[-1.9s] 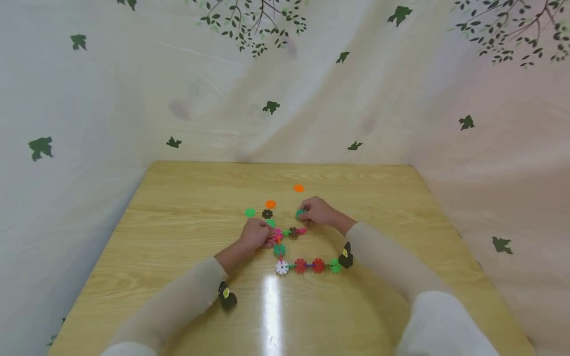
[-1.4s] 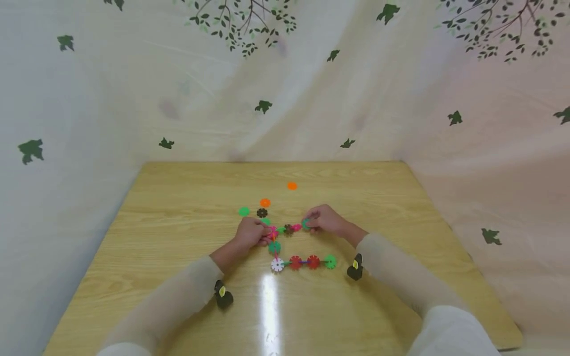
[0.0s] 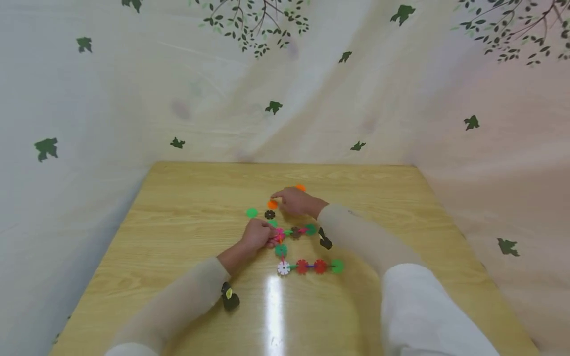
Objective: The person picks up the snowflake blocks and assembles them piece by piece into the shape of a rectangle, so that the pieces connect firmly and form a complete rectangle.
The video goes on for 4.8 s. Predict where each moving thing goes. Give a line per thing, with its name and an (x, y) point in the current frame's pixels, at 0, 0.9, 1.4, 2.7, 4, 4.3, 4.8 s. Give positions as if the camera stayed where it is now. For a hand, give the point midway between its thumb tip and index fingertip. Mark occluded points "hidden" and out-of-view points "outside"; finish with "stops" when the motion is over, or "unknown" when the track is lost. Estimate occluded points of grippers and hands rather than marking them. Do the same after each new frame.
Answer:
multicolored snowflake block assembly: (296, 251) (297, 250) (297, 250) (296, 248) (306, 270) stops
teal snowflake block: (311, 230) (311, 230) (311, 230) (308, 227) (288, 253) stops
orange snowflake block: (273, 205) (320, 222) (321, 227) (317, 224) (288, 241) stops
light green snowflake block: (273, 223) (273, 223) (273, 223) (273, 223) (273, 223) (271, 224) (289, 229)
left hand: (279, 233) (280, 232) (279, 233) (278, 232) (280, 261) (286, 254) (286, 252)
right hand: (277, 203) (321, 222) (323, 228) (318, 224) (289, 220) (272, 226) (288, 226)

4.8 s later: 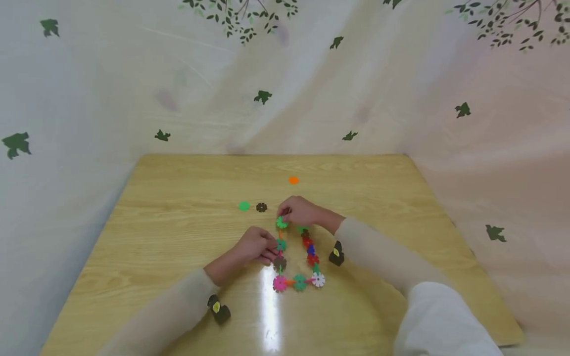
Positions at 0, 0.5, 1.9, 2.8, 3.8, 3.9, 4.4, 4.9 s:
dark brown snowflake block: (261, 207) (261, 207) (261, 207) (260, 206) (287, 220) (287, 222) (282, 224) (281, 227)
left hand: (279, 246) (277, 245) (276, 244) (269, 231) stops
right hand: (280, 220) (278, 222) (274, 224) (261, 205) (285, 227) (285, 227) (280, 228) (248, 205)

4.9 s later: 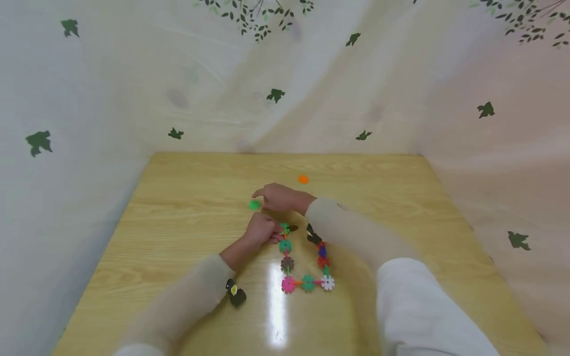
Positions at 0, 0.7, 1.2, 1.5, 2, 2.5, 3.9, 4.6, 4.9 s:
light green snowflake block: (255, 205) (302, 220) stops
orange snowflake block: (304, 179) (304, 179) (304, 179) (304, 179) (304, 179) (304, 179) (305, 180) (307, 219) (309, 221)
right hand: (259, 204) (301, 217) (303, 223) (303, 222) (303, 222) (303, 222) (304, 183) (306, 220) (308, 223)

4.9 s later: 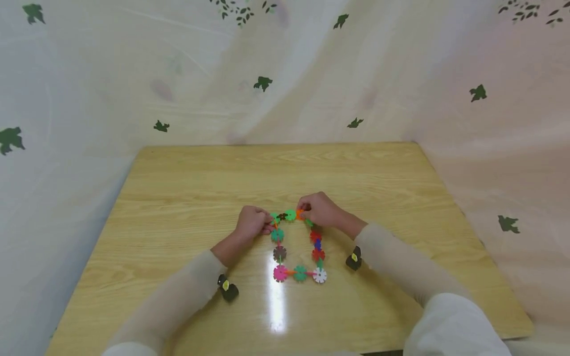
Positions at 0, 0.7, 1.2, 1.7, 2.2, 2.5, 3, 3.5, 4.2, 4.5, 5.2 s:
multicolored snowflake block assembly: (298, 249) (298, 249) (298, 248) (298, 249) (297, 248) (297, 247) (296, 248) (297, 248) (298, 244) (292, 234) (285, 218)
orange snowflake block: (276, 226) (276, 227) (276, 227) (276, 229) (275, 229) (276, 228) (276, 228) (275, 228) (276, 228) (269, 221) (271, 237)
light green snowflake block: (275, 219) (275, 219) (276, 218) (276, 220) (276, 220) (277, 219) (276, 219) (276, 220) (276, 220) (267, 214) (263, 240)
dark brown snowflake block: (282, 217) (282, 217) (283, 217) (283, 218) (283, 219) (284, 219) (283, 219) (283, 219) (283, 217) (273, 211) (260, 231)
light green snowflake block: (290, 216) (290, 217) (291, 217) (291, 219) (291, 220) (292, 219) (291, 219) (291, 219) (291, 216) (280, 209) (259, 223)
orange snowflake block: (300, 213) (300, 214) (302, 215) (300, 218) (301, 219) (300, 218) (299, 218) (299, 218) (298, 213) (288, 205) (257, 214)
left hand: (273, 218) (273, 218) (274, 217) (274, 218) (273, 219) (273, 218) (273, 218) (273, 218) (274, 218) (266, 212) (262, 241)
right hand: (300, 215) (298, 216) (303, 210) (312, 221) (314, 216) (312, 216) (312, 216) (311, 215) (310, 207) (318, 208) (318, 212)

